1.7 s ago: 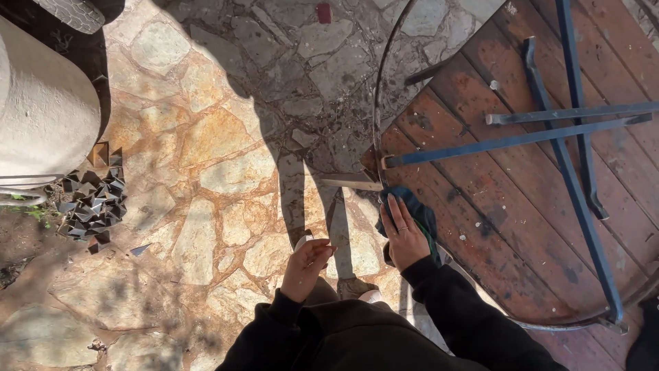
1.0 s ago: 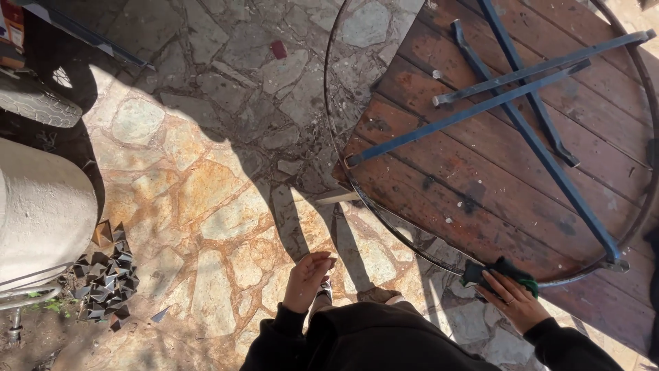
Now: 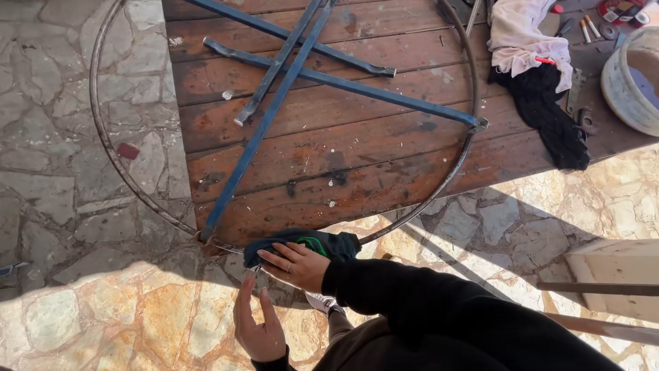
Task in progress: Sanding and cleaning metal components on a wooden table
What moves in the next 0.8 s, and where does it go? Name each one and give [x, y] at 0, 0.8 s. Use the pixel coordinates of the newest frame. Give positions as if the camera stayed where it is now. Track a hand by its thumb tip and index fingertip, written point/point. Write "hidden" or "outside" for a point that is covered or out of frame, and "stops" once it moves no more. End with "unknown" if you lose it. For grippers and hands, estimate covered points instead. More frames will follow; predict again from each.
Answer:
dark teal cleaning rag: [304, 246] [435, 199]
left hand: [263, 291]/[252, 278] [332, 265]/[317, 247]
right hand: [280, 271]/[261, 264] [445, 206]/[431, 204]

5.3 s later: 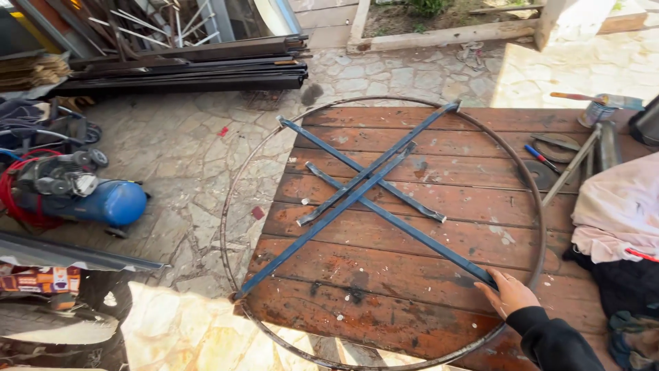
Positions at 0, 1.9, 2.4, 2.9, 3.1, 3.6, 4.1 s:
metal ring frame with blue legs: [362, 196] [348, 209] [351, 209] [354, 208] [363, 210] [369, 213] [389, 212]
right hand: [477, 284]/[489, 269] [321, 364]/outside outside/[408, 368] [456, 365]/outside [456, 349]/[445, 363] [457, 366]/outside outside

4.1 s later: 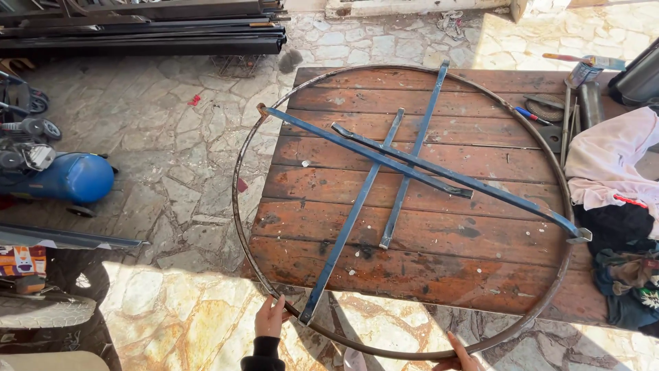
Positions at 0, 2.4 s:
metal ring frame with blue legs: [393, 172] [409, 164]
right hand: [436, 366]/[449, 330] outside

